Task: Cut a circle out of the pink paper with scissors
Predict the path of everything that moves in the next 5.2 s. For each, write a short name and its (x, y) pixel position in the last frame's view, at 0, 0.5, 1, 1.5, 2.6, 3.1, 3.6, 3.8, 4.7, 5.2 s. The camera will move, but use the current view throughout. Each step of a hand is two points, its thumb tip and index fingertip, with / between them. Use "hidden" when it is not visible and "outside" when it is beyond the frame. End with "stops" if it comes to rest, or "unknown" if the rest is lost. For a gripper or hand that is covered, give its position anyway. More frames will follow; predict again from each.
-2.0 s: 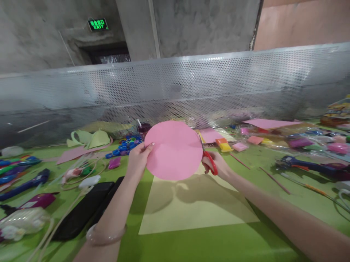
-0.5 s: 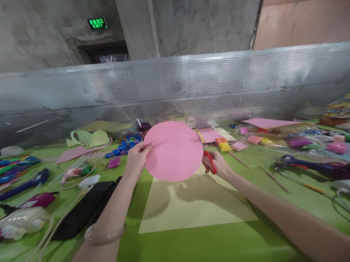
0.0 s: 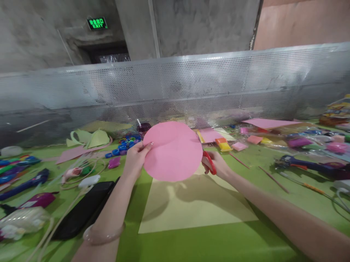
pink paper circle: (173, 151) (172, 152) (172, 153) (172, 155) (171, 162) (179, 188) (172, 165) (171, 168) (171, 171) (170, 171)
left hand: (154, 143)/(153, 142) (153, 143)/(153, 143) (153, 144)/(152, 143) (153, 144)/(152, 143) (156, 147)/(156, 147) (168, 159)/(169, 162) (159, 147)/(159, 148) stops

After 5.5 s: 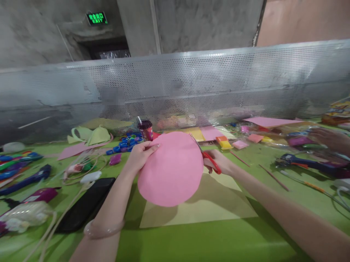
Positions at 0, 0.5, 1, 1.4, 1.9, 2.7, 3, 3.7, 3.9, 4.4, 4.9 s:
pink paper circle: (171, 169) (170, 170) (170, 171) (169, 171) (169, 173) (168, 177) (168, 178) (168, 181) (168, 180) (167, 182) (166, 185)
left hand: (160, 145)/(160, 146) (160, 146)/(160, 146) (159, 146)/(159, 146) (160, 147)/(160, 147) (161, 148)/(160, 150) (162, 151)/(161, 153) (162, 152)/(161, 155) (163, 153)/(162, 154) stops

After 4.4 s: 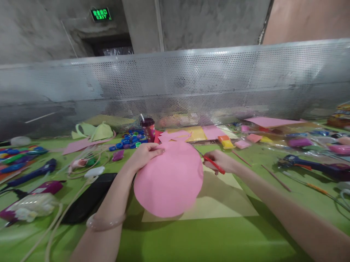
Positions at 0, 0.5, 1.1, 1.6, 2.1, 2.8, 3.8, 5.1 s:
pink paper circle: (169, 179) (168, 182) (168, 183) (169, 182) (169, 183) (168, 184) hidden (166, 189)

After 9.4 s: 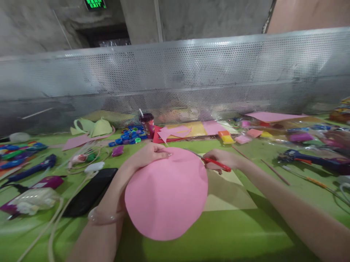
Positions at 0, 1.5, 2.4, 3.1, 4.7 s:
pink paper circle: (166, 193) (167, 194) (166, 195) (165, 195) (190, 138)
red-handled scissors: (210, 160) (210, 160) (210, 161) (210, 162) (219, 133)
right hand: (207, 167)/(212, 168) (207, 166)/(212, 167) (209, 166)/(216, 166) (208, 165)/(216, 167) (206, 137)/(209, 136)

